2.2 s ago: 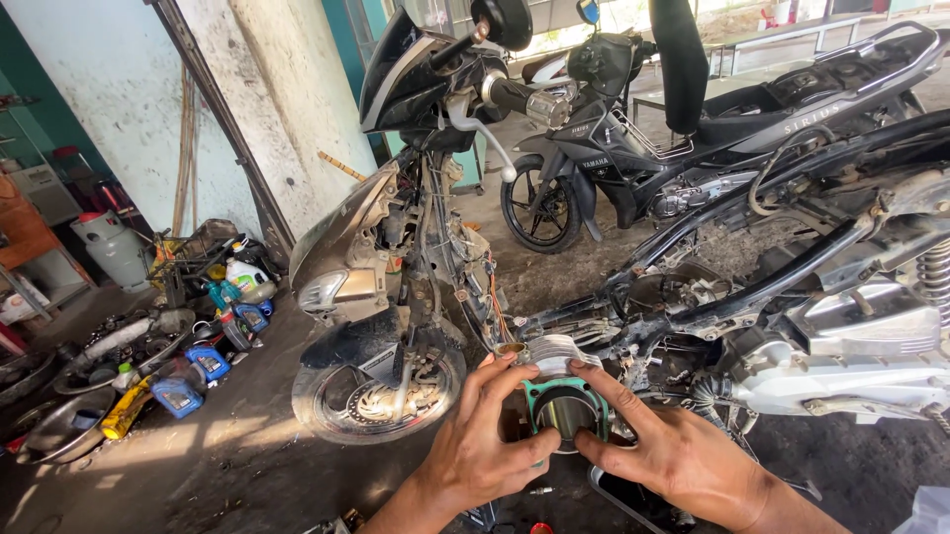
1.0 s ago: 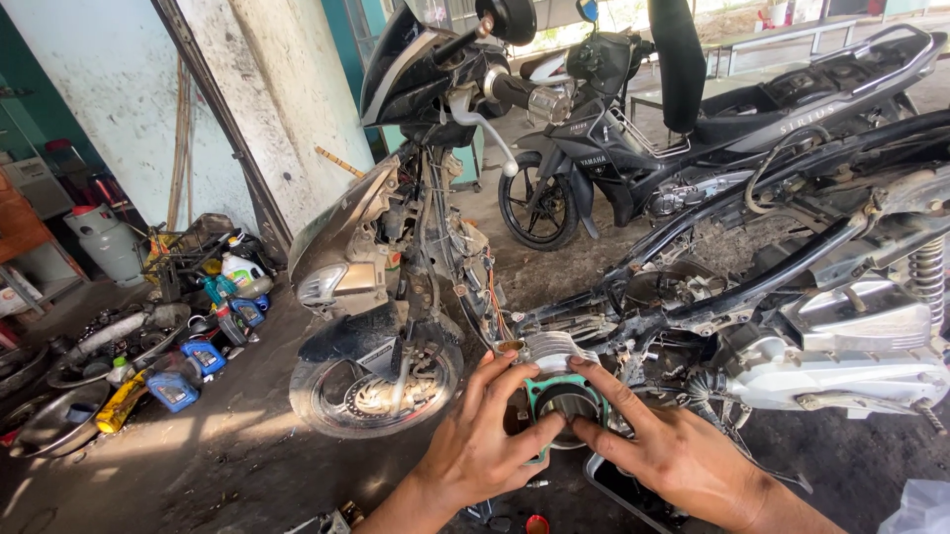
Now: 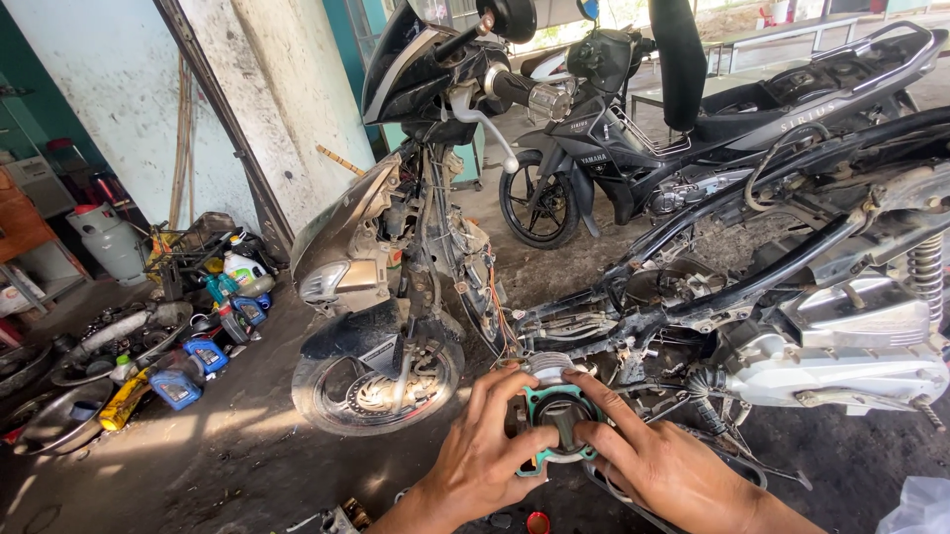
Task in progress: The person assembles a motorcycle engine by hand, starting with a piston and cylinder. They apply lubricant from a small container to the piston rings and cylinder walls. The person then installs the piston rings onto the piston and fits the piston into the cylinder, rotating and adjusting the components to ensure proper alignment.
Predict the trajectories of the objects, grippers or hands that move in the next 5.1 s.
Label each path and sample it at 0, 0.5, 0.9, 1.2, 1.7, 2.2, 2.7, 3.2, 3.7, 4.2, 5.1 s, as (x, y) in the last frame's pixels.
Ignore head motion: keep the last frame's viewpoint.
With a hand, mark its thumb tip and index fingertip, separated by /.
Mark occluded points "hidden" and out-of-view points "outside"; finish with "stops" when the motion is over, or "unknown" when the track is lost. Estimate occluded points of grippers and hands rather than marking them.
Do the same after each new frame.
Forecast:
finned engine cylinder with green gasket: (555, 417) (559, 419) (565, 438) (571, 491) outside outside outside stops
thin metal piston ring: hidden hidden hidden hidden hidden hidden hidden (609, 452) (603, 451) (587, 442) (587, 446)
bunch of dark piston rings: hidden hidden hidden hidden (656, 443) (666, 446) (652, 468) hidden hidden hidden (662, 491)
left hand: (539, 462)/(553, 437) (546, 464)/(565, 430) (563, 475)/(554, 430) (560, 527)/(554, 457) outside outside (562, 477)/(583, 472) (616, 476)/(609, 472) (586, 459)/(586, 456) (571, 453)/(574, 450) (564, 461)/(559, 452)
right hand: (606, 472)/(588, 433) (590, 459)/(587, 449) (610, 456)/(598, 446) (620, 421)/(616, 407) (622, 413)/(615, 401) (624, 417)/(613, 417) (615, 438)/(609, 434) (620, 447)/(616, 439) (600, 461)/(599, 456) (609, 444)/(607, 439) (611, 455)/(607, 431)

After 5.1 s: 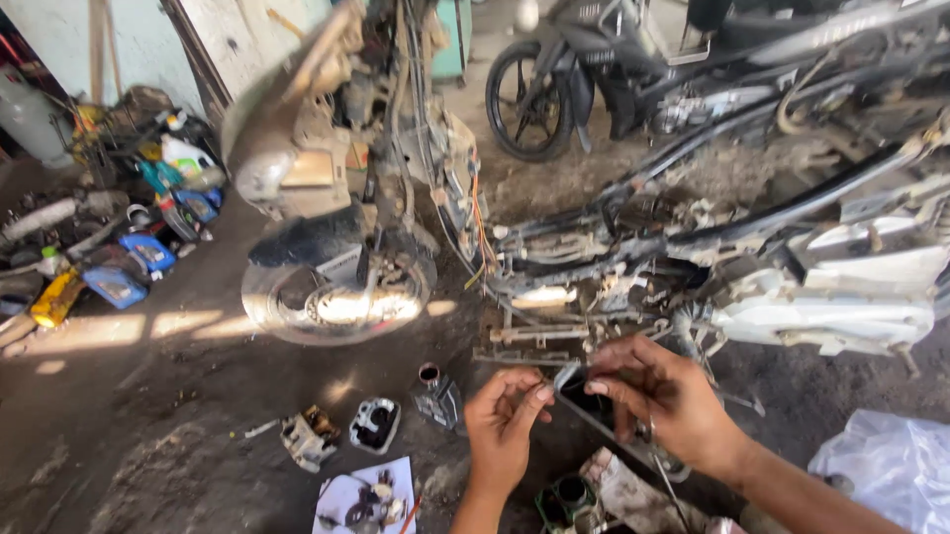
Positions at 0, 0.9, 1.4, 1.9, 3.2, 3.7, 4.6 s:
finned engine cylinder with green gasket: (572, 503) (572, 503) (572, 503) (572, 503) (562, 454) (556, 340) (561, 318)
thin metal piston ring: (573, 381) (568, 488) (572, 499) hidden hidden (561, 357) (564, 339)
left hand: (545, 394)/(541, 384) (552, 480)/(549, 477) (556, 495)/(553, 489) (561, 496)/(556, 492) (564, 482)/(557, 447) (544, 388)/(546, 362) (548, 377)/(556, 360)
right hand: (600, 393)/(598, 367) (581, 482)/(575, 477) (587, 505)/(581, 505) (595, 508)/(584, 509) (602, 494)/(581, 469) (593, 392)/(580, 373) (599, 373)/(590, 365)

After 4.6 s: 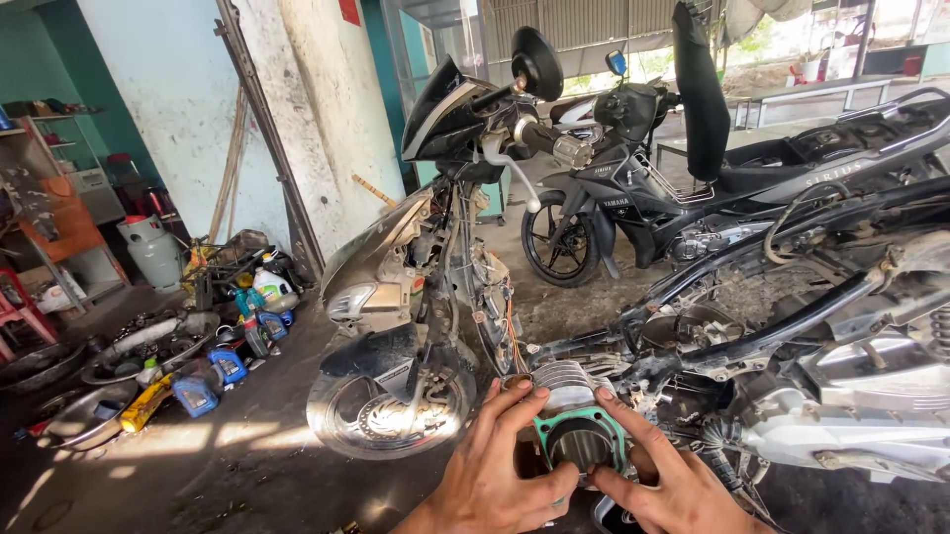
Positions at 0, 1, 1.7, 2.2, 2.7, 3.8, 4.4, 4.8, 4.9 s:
finned engine cylinder with green gasket: (574, 430) (571, 421) (573, 425) (570, 439) (568, 472) outside outside outside outside
thin metal piston ring: (579, 451) (576, 440) (577, 437) (574, 442) (573, 471) (616, 460) (599, 460) (594, 473) (593, 480)
bunch of dark piston rings: hidden hidden hidden hidden hidden (677, 502) (654, 497) (648, 513) (645, 516)
left hand: (566, 487)/(570, 468) (564, 476)/(566, 457) (566, 481)/(567, 446) (561, 483)/(560, 453) (559, 514)/(558, 457) outside outside outside outside
right hand: (614, 487)/(604, 478) (613, 480)/(598, 461) (611, 483)/(590, 452) (603, 487)/(596, 457) (582, 507)/(592, 483) (630, 461)/(641, 460) (615, 465)/(624, 462) (610, 479)/(611, 468) (608, 484)/(609, 469)

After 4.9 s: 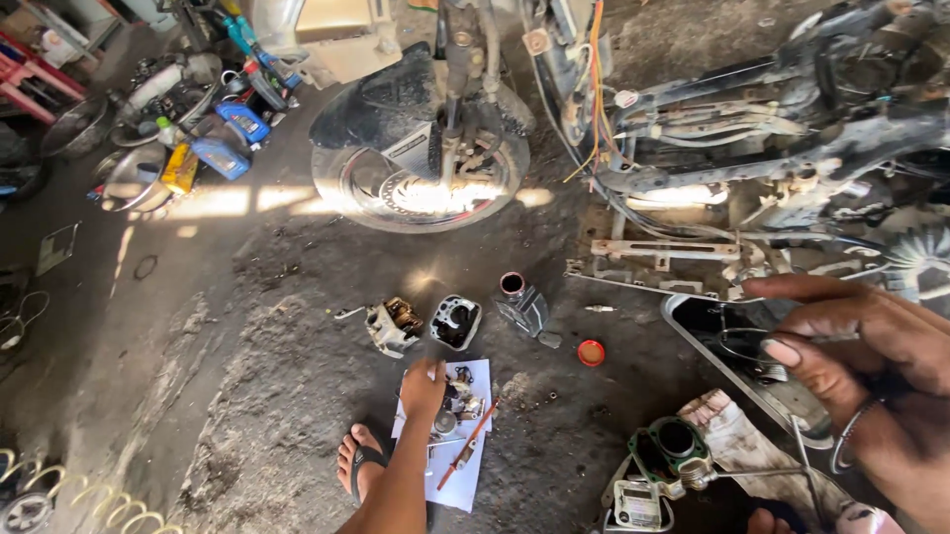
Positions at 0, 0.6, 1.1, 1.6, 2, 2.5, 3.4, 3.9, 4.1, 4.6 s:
small silver piston: (441, 426) (428, 422) (539, 456) hidden hidden hidden hidden hidden outside outside
thin metal piston ring: (747, 346) hidden hidden (669, 355) (653, 352) (624, 342) (614, 348) (614, 349) (616, 344) (570, 305)
bunch of dark piston rings: (853, 433) (767, 393) (710, 366) (675, 358) (651, 353) (626, 347) (615, 350) (614, 352) (621, 346) (653, 327)
left hand: (445, 367)/(438, 369) (444, 408)/(437, 397) (553, 289)/(555, 277) (661, 402)/(644, 384) (644, 391)/(627, 372) (593, 368)/(586, 365) (590, 355)/(585, 353) (587, 347)/(581, 344) (584, 344)/(575, 345) (552, 316)/(550, 314)
right hand: (777, 358)/(789, 337) (705, 342)/(689, 341) (694, 334)/(699, 342) (671, 357)/(668, 357) (657, 355)/(649, 352) (616, 338)/(615, 340) (603, 359)/(605, 344) (605, 358)/(600, 343) (607, 354)/(606, 347) (643, 340)/(640, 325)

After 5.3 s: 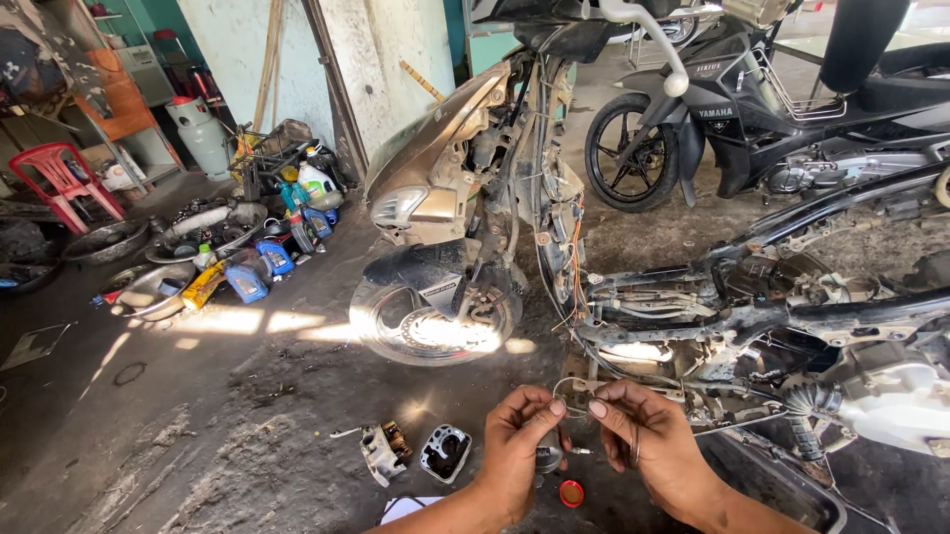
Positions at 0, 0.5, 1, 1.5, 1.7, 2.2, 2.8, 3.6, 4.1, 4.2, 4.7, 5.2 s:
small silver piston: (546, 455) (545, 453) (577, 420) (567, 422) (563, 425) (564, 429) (577, 413) (577, 414) (577, 418) (578, 417) (589, 405) (588, 405)
thin metal piston ring: (574, 396) (581, 407) (610, 394) (595, 412) (594, 413) (586, 418) (583, 399) (580, 402) (580, 406) (579, 405) (587, 390) (586, 392)
bunch of dark piston rings: (635, 444) (643, 454) (656, 435) (646, 459) (643, 461) (636, 468) (634, 477) (631, 483) (629, 483) (630, 481) (657, 467) (657, 467)
left hand: (560, 409)/(554, 403) (558, 400)/(567, 403) (578, 442)/(574, 389) (558, 405)/(578, 404) (545, 388)/(574, 421) (541, 390)/(580, 407) (578, 437)/(574, 376) (570, 414)/(580, 383) (566, 409)/(575, 373) (569, 409)/(576, 379) (580, 428)/(580, 378) (584, 433)/(567, 388)
right hand: (599, 409)/(595, 407) (609, 411)/(607, 408) (630, 401)/(629, 395) (615, 424)/(615, 411) (614, 426)/(613, 411) (608, 436)/(608, 417) (614, 445)/(609, 420) (603, 453)/(600, 423) (600, 456)/(605, 416) (602, 450)/(606, 417) (617, 434)/(618, 400) (613, 435)/(616, 400)

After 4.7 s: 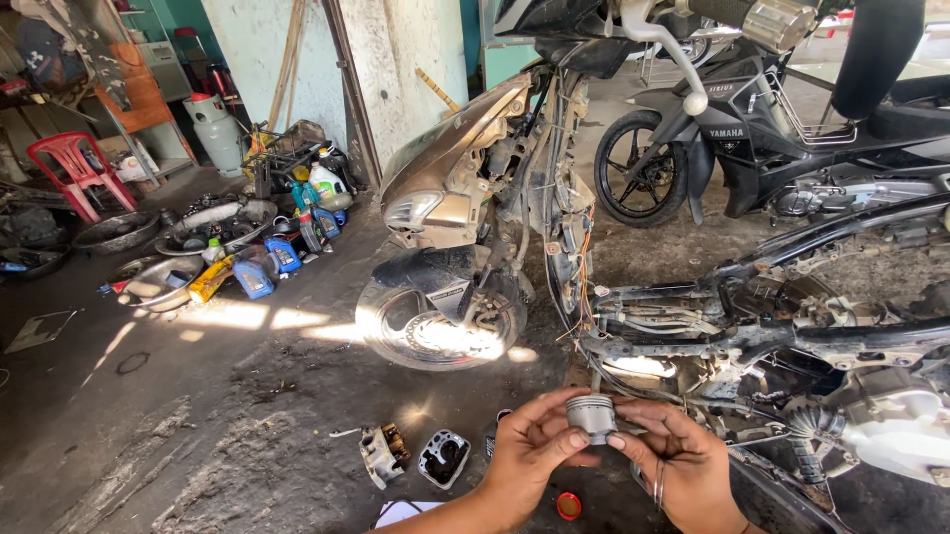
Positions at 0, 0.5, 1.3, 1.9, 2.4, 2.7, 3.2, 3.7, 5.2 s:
small silver piston: (592, 417) (591, 417) (589, 404) (591, 417) (589, 415) (586, 417) (586, 419) (544, 432) (545, 448)
thin metal piston ring: (591, 402) (589, 404) (593, 392) (594, 404) (590, 402) (588, 403) (588, 406) (544, 425) (545, 445)
bunch of dark piston rings: (658, 482) (658, 482) (632, 472) (626, 479) (620, 479) (616, 479) (621, 482) (622, 482) (594, 445)
left hand: (583, 440)/(584, 390) (587, 444)/(571, 399) (580, 427)/(573, 387) (592, 443)/(576, 402) (578, 423)/(567, 406) (568, 418)/(565, 407) (571, 417)/(575, 387) (541, 409)/(558, 400) (581, 462)/(569, 447)
right hand: (619, 447)/(621, 413) (614, 449)/(618, 414) (606, 434)/(622, 400) (609, 441)/(612, 418) (605, 440)/(606, 417) (602, 441)/(602, 418) (605, 444)/(608, 422) (605, 444)/(611, 417) (599, 449)/(600, 450)

